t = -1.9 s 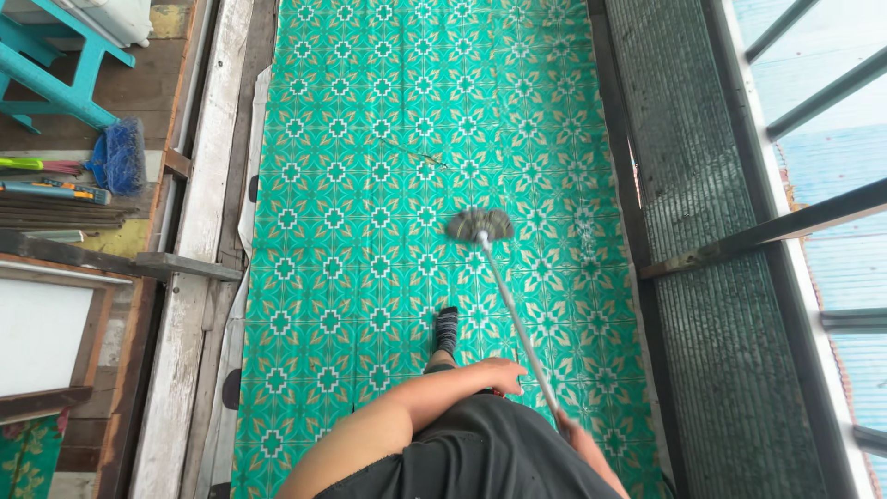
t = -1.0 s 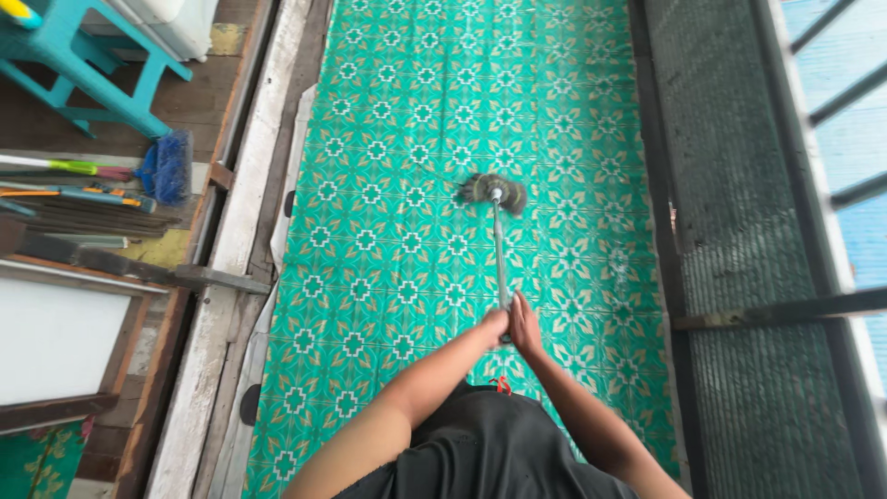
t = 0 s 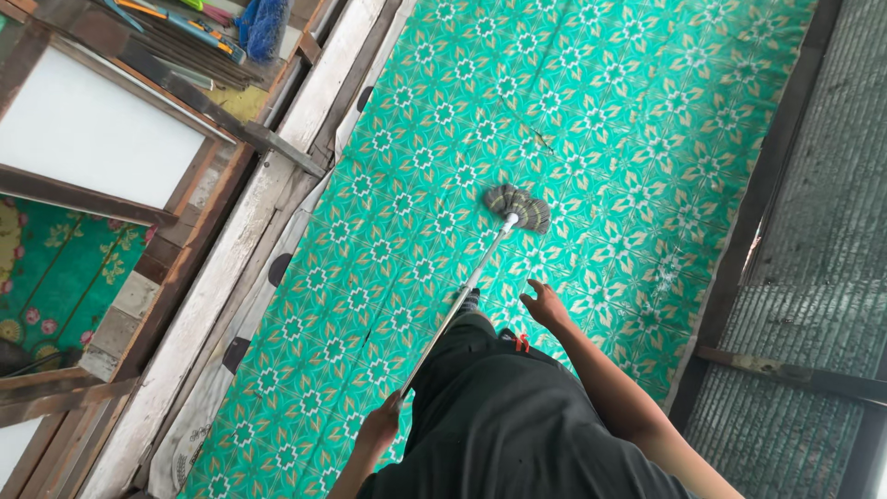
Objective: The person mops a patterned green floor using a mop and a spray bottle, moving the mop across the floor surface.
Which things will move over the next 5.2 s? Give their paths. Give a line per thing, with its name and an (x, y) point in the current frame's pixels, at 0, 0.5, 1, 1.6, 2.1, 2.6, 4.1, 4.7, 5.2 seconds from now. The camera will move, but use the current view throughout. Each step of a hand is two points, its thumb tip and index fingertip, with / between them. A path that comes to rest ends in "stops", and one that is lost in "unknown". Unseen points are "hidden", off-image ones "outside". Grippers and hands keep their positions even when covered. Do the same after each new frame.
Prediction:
grey string mop with metal handle: (468, 287) (492, 213) (498, 191) (440, 294) (450, 235) (475, 159) (424, 132) (375, 218) (366, 222)
left hand: (401, 398)/(402, 377) (436, 289)/(436, 271) (441, 272)/(437, 257) (382, 430)/(377, 401) (399, 324)/(398, 305) (428, 230)/(435, 206) (388, 205)/(391, 185) (332, 321)/(329, 298) (330, 316)/(329, 292)
right hand: (518, 295)/(529, 276) (524, 285)/(532, 271) (516, 274)/(525, 264) (508, 321)/(515, 310) (509, 324)/(518, 315) (482, 305)/(493, 298) (449, 247)/(460, 240) (454, 302)/(459, 287) (405, 307)/(412, 291)

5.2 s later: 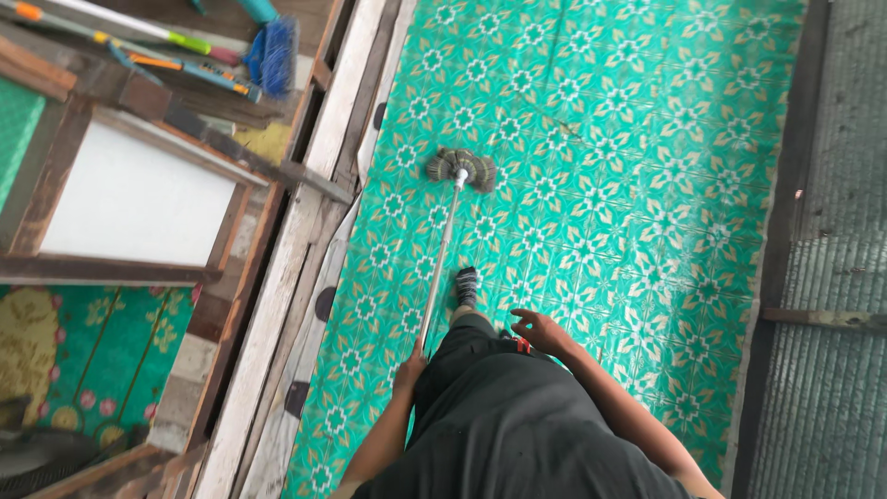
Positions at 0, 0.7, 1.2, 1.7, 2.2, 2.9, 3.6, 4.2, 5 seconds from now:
grey string mop with metal handle: (443, 247) (447, 112) (405, 212) (382, 250) (391, 124) (369, 172) (346, 207) (356, 59) (343, 144)
left hand: (428, 349)/(419, 324) (424, 187)/(422, 170) (377, 317)/(371, 296) (350, 367)/(348, 344) (363, 205)/(362, 185) (331, 271)/(334, 256) (319, 319)/(317, 299) (336, 131)/(336, 117) (326, 227)/(323, 210)
right hand: (513, 328)/(512, 311) (491, 244)/(495, 233) (479, 287)/(482, 274) (458, 303)/(461, 290) (447, 214)/(454, 202) (441, 236)/(451, 225) (428, 259)/(437, 249) (402, 179)/(415, 175) (384, 226)/(396, 219)

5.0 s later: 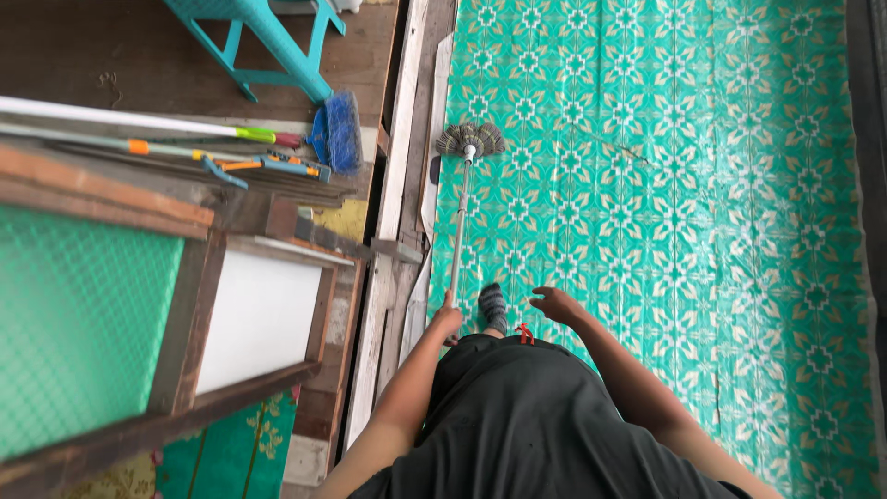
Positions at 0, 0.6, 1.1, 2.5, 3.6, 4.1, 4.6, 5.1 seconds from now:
grey string mop with metal handle: (460, 219) (512, 297) (526, 320) (670, 422) (726, 383) (712, 242) (711, 177) (721, 197)
left hand: (458, 310)/(446, 290) (543, 390)/(529, 366) (536, 414)/(530, 397) (588, 469)/(582, 441) (647, 421)/(635, 397) (632, 347)/(621, 329) (621, 288)/(610, 278) (647, 271)/(635, 258)
right hand: (528, 302)/(532, 290) (528, 417)/(539, 380) (548, 407)/(556, 389) outside outside (743, 340)/(740, 329) (737, 268)/(736, 255) (759, 300)/(760, 284)

